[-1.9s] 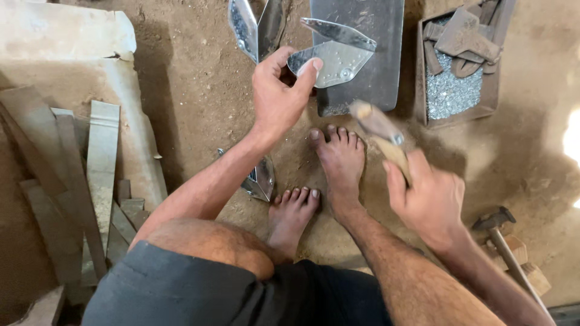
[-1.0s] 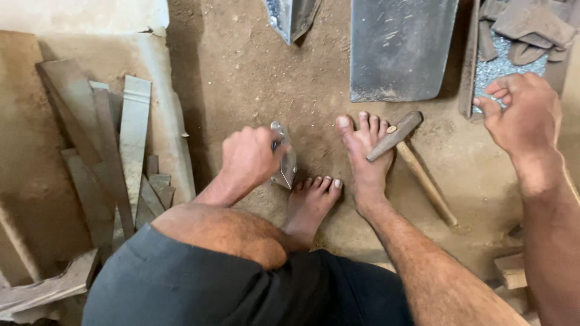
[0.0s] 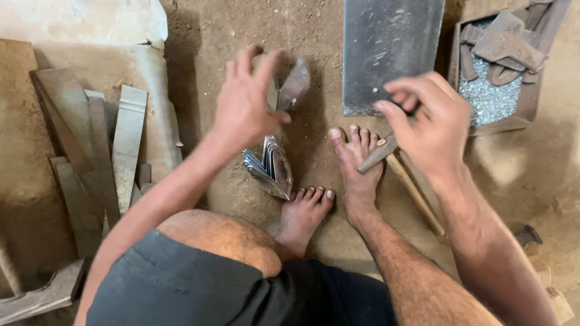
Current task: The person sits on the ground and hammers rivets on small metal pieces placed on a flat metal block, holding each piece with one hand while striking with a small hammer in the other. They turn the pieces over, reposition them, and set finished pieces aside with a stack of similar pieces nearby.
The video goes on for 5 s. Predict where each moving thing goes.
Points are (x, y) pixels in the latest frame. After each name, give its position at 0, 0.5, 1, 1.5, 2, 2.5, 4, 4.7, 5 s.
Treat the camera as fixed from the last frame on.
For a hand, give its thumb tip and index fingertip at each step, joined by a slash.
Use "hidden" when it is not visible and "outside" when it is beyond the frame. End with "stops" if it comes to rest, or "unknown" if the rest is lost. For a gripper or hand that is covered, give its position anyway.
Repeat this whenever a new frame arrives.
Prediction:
small wooden-handled hammer: (397, 168) (397, 168) (397, 168) (397, 168) (399, 168) (442, 166) (417, 180) (428, 156) (428, 156)
folded shiny metal piece: (283, 86) (291, 86) (296, 138) (254, 102) (390, 18) (392, 68) (393, 61) (365, 57) (352, 29)
folded shiny metal piece: hidden hidden hidden (294, 103) (309, 121) stops
left hand: (282, 120)/(277, 55) (295, 124)/(286, 71) (295, 169)/(300, 115) (262, 135)/(246, 83) (370, 26)/outside (364, 76)/(363, 51) (365, 59)/(362, 23) (347, 61)/(345, 66) (330, 43)/(332, 47)
right hand: (383, 104)/(392, 96) (364, 171)/(363, 156) (308, 156)/(304, 109) (307, 116)/(308, 88) (400, 183)/(416, 169) (440, 214)/(444, 209) (418, 197)/(431, 199) (502, 90)/(504, 97) (401, 95)/(401, 89)

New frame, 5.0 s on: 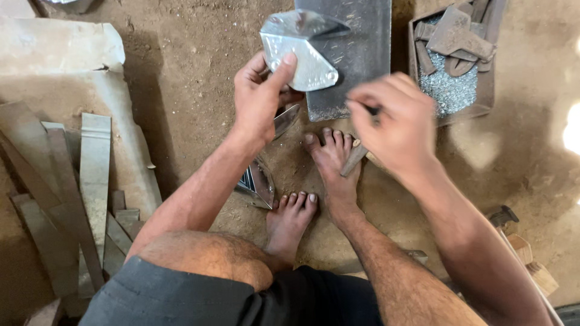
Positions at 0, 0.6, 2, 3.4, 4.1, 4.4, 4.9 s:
small wooden-handled hammer: (361, 156) (381, 170) (448, 227) (370, 175) (366, 173) (344, 185) (344, 185)
folded shiny metal piece: (301, 49) (314, 59) (320, 68) (311, 75) (324, 91) (314, 84) (304, 72)
left hand: (290, 58)/(293, 61) (304, 67)/(306, 69) (311, 75)/(308, 78) (299, 86)/(295, 96) (309, 102)/(305, 110) (301, 92)/(299, 99) (292, 80)/(292, 84)
right hand: (360, 100)/(359, 95) (394, 198)/(405, 185) (391, 178)/(391, 170) (407, 109)/(411, 111) (372, 175)/(382, 163) (362, 138)/(367, 132) (327, 118)/(329, 114)

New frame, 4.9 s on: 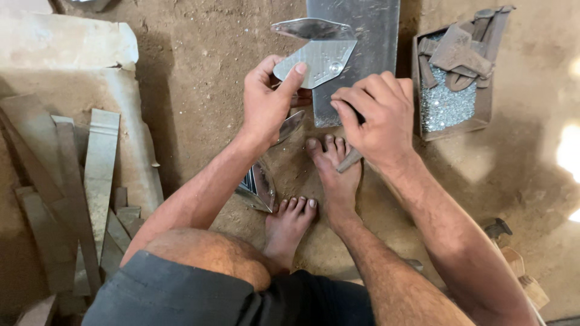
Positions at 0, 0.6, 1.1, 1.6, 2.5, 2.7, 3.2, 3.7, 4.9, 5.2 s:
small wooden-handled hammer: (352, 159) (352, 159) (404, 154) (381, 156) (386, 172) (373, 176) (337, 186) (337, 186) (337, 186) (304, 212)
folded shiny metal piece: (317, 53) (334, 62) (335, 70) (336, 68) (329, 62) (298, 72) (222, 238) stops
folded shiny metal piece: (290, 126) (290, 126) (290, 126) (290, 126) (290, 126) (290, 126) (262, 134) (253, 130) (282, 138) (278, 153)
left hand: (302, 64)/(301, 69) (314, 74)/(311, 84) (320, 78)/(310, 85) (314, 82)/(306, 88) (305, 88)/(290, 71) (287, 119)/(276, 113) (260, 165)/(248, 140) (252, 162)/(252, 127) (266, 146)/(259, 128) (259, 163)/(255, 150)
right hand: (337, 105)/(340, 100) (379, 164)/(392, 155) (413, 196)/(419, 180) (389, 171)/(404, 167) (392, 191)/(404, 182) (378, 196)/(388, 191) (294, 160)/(316, 151) (284, 163)/(309, 154) (301, 183)/(308, 170) (311, 224)/(320, 217)

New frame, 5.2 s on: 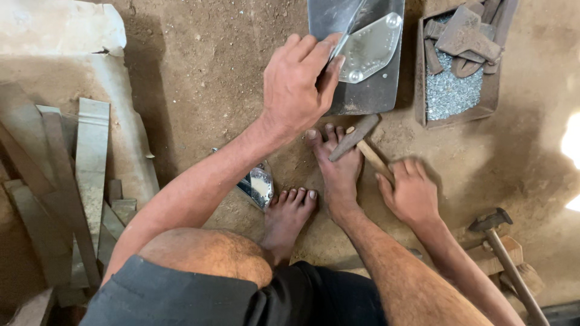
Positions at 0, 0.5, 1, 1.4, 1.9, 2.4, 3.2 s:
small wooden-handled hammer: (370, 156) (387, 174) (348, 176) (372, 271) (298, 243) (261, 282) (261, 282)
folded shiny metal piece: (364, 45) (329, 94) (303, 132) (274, 166) (249, 196) (223, 225) (210, 238)
left hand: (339, 60)/(337, 34) (306, 109)/(309, 81) (283, 140)/(284, 120) (261, 162)/(261, 151) (246, 197)/(232, 175) (220, 223)/(222, 220) (206, 238)/(211, 233)
right hand: (377, 172)/(390, 162) (376, 192)/(386, 188) (350, 213)/(364, 212) (316, 284)/(324, 267) (304, 259)/(308, 253) (243, 240)/(246, 240) (230, 261)/(233, 262)

